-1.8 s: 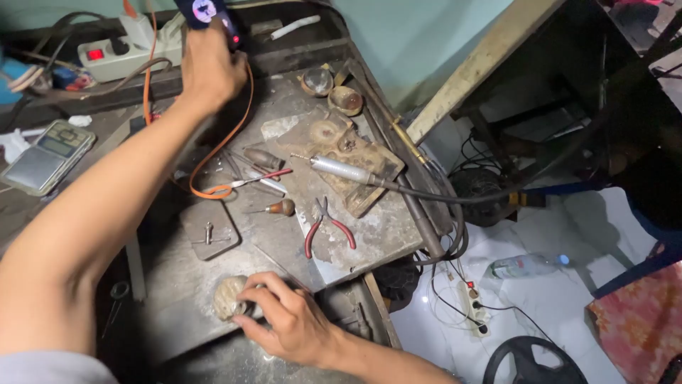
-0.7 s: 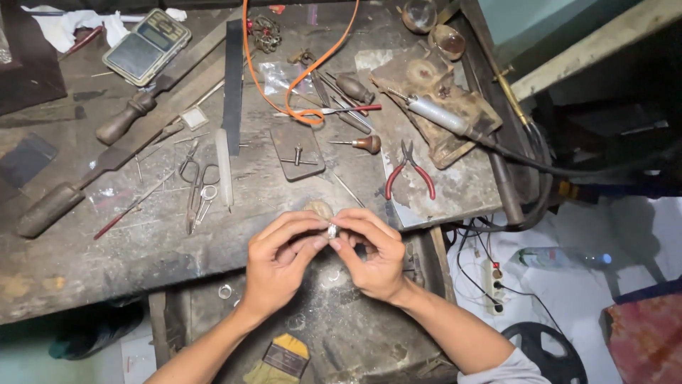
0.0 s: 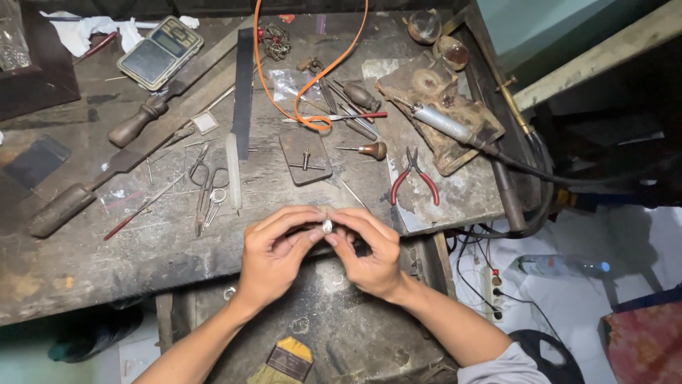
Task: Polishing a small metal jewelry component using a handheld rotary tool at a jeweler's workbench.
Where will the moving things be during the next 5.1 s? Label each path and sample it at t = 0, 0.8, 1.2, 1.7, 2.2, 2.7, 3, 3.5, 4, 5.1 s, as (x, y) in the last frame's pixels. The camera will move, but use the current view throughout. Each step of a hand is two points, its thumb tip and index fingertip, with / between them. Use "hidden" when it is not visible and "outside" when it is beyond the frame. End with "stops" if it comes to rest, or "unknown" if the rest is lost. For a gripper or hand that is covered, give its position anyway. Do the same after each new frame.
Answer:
silver ring: (327, 226) (332, 234) (330, 232) (331, 233) (329, 233) (326, 229) (324, 230) (326, 232) (336, 234) (327, 243)
left hand: (322, 228)/(324, 219) (325, 236)/(329, 227) (324, 239)/(323, 221) (326, 245)/(320, 222) (325, 242)/(320, 221) (320, 236)/(316, 216) (318, 236)/(312, 213) (321, 240)/(317, 217) (315, 239)/(314, 256) (323, 245)/(326, 226)
right hand: (326, 229)/(328, 215) (330, 235)/(332, 223) (330, 235)/(333, 223) (334, 238)/(335, 224) (333, 238)/(335, 224) (343, 230)/(338, 230) (332, 236)/(339, 237) (334, 242)/(333, 238) (335, 243)/(338, 237) (338, 266)/(329, 248)

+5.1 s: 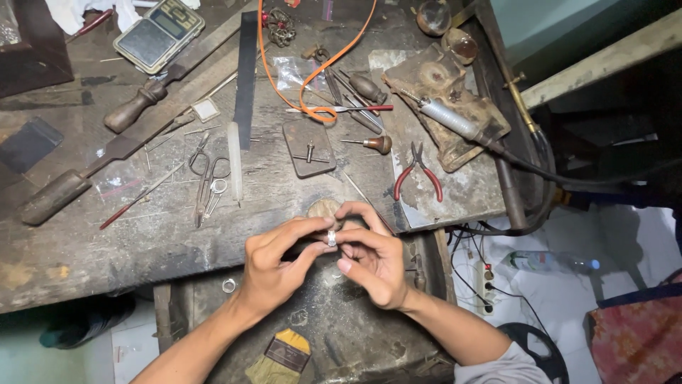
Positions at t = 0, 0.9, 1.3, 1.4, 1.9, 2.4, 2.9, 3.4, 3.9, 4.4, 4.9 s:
silver ring: (331, 238) (333, 229) (299, 215) (290, 219) stops
silver rotary tool handpiece: (450, 118) (450, 118) (450, 118) (449, 118) (407, 223) (392, 238) (386, 233) (378, 229) (400, 236) (387, 234) (396, 223)
T-shaped chuck key: (310, 155) (310, 155) (310, 155) (310, 155) (310, 155) (310, 155) (328, 178) (351, 206) (381, 243) (363, 245) (382, 227)
thin brownish rotary bit: (406, 94) (406, 94) (406, 94) (406, 94) (367, 168) (330, 238) (337, 230) (326, 225) (337, 238) (327, 236) (334, 222)
left hand: (327, 240)/(330, 221) (331, 236)/(335, 226) (304, 226)/(297, 206) (292, 228)/(290, 208) (367, 270)/(360, 228) (351, 239)/(349, 245) (357, 233)/(355, 232) (348, 231)/(344, 223) (359, 246)/(356, 233) (346, 245)/(344, 236) (354, 229)/(353, 218)
right hand: (341, 261)/(332, 242) (339, 267)/(338, 237) (434, 146)/(429, 135) (449, 131)/(465, 98) (423, 236)/(421, 219) (321, 174)/(313, 147) (318, 168)/(307, 157) (389, 220)/(384, 212) (380, 252)/(385, 241) (361, 255)/(361, 240) (378, 232)/(382, 225)

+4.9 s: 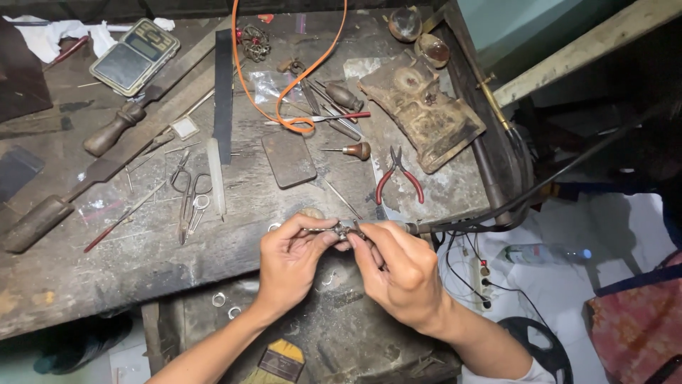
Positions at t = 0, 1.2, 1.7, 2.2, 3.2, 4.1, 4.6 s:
silver ring: (274, 227) (274, 227) (274, 227) (274, 227) (274, 227) (292, 205) (298, 202)
silver rotary tool handpiece: (375, 227) (344, 239) (348, 234) (352, 228) (368, 199) stops
T-shaped chuck key: (358, 233) (333, 240) hidden hidden hidden hidden hidden
thin brownish rotary bit: (319, 229) (309, 242) (304, 236) (293, 229) (139, 184) (154, 190) (154, 190)
left hand: (335, 236)/(334, 225) (322, 242)/(323, 240) (316, 236)/(319, 232) (288, 224)/(289, 231) (129, 192)/(124, 173) (292, 213)/(294, 197) (298, 213)/(295, 184)
right hand: (355, 238)/(358, 231) (339, 238)/(332, 241) (325, 255)/(316, 236) (350, 246)/(330, 228) (370, 203)/(337, 185) (350, 204)/(337, 190) (349, 205)/(336, 190)

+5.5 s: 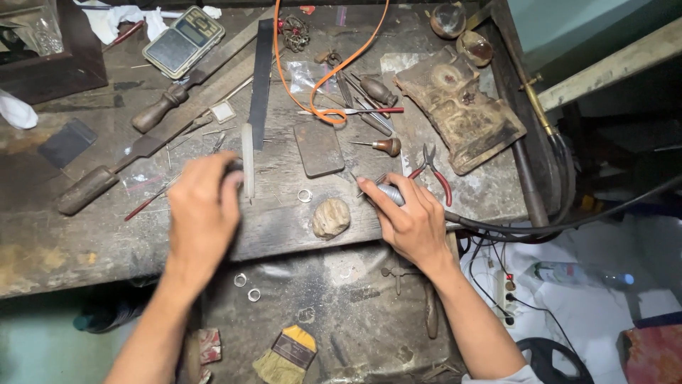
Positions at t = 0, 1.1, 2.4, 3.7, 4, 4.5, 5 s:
silver rotary tool handpiece: (392, 194) (385, 222) (396, 202) stops
T-shaped chuck key: hidden (368, 217) (355, 210) stops
steel mandrel bit with gray tip: (220, 141) (320, 210) (340, 230) (340, 238) (334, 231) (336, 235) (332, 238)
left hand: (240, 173)/(238, 157) (325, 219)/(323, 200) (334, 234)/(329, 207) (339, 242)/(346, 230) (332, 236)/(338, 225) (334, 241)/(339, 222) (338, 251)/(338, 229)
right hand: (374, 199)/(363, 184) (368, 228)/(365, 204) (356, 222)/(350, 216) (337, 240)/(341, 238) (340, 234)/(330, 230) (336, 241)/(340, 237) (337, 244)/(339, 245)

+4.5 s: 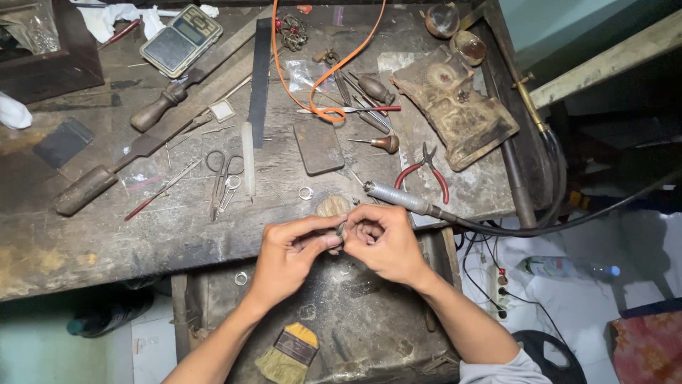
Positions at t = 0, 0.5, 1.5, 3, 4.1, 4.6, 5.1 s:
steel mandrel bit with gray tip: (339, 230) (335, 234) (336, 240) (332, 236) (335, 235) (322, 221) (311, 212)
small yellowish polishing wad: hidden (340, 233) (340, 240) (338, 235) (345, 231) (499, 111) hidden
left hand: (338, 236)/(343, 217) (342, 246)/(341, 224) (341, 246)/(344, 226) (338, 245)/(336, 228) (334, 235)/(335, 235) (320, 221)/(322, 208) (310, 215)/(311, 198)
right hand: (339, 236)/(343, 233) (340, 239)/(342, 240) (341, 246)/(344, 247) (341, 231)/(340, 238) (348, 224)/(344, 229) (440, 170)/(478, 140) (377, 200)/(379, 182)

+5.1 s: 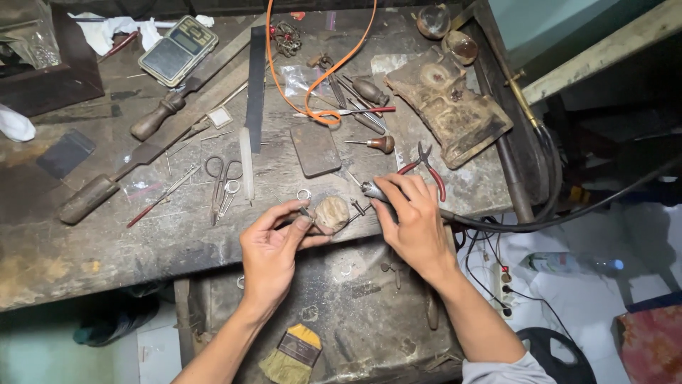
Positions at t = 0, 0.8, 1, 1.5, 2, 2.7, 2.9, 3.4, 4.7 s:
silver rotary tool handpiece: (386, 195) (378, 192) (381, 194) (386, 199) (374, 230) (370, 230) (370, 230) (362, 234) (354, 233)
T-shaped chuck key: (358, 210) (377, 196) (382, 192) (394, 182) (384, 196) (378, 196) (380, 194) (366, 200) (337, 242)
steel mandrel bit with gray tip: (308, 214) (305, 211) (307, 214) (309, 213) (321, 222) (315, 225) (318, 228) (318, 235) (316, 237)
left hand: (307, 217)/(307, 201) (304, 216)/(301, 197) (307, 217)/(303, 201) (308, 218)/(305, 205) (321, 224)/(318, 216) (314, 226)/(312, 219) (319, 229)/(316, 222) (347, 246)/(338, 215) (338, 240)/(339, 225)
right hand: (373, 200)/(374, 183) (375, 209)/(375, 206) (390, 194)/(383, 182) (399, 178)/(392, 170) (396, 198)/(385, 192) (388, 198)/(380, 193) (391, 197)/(382, 193) (376, 203)/(368, 198) (353, 236)/(349, 229)

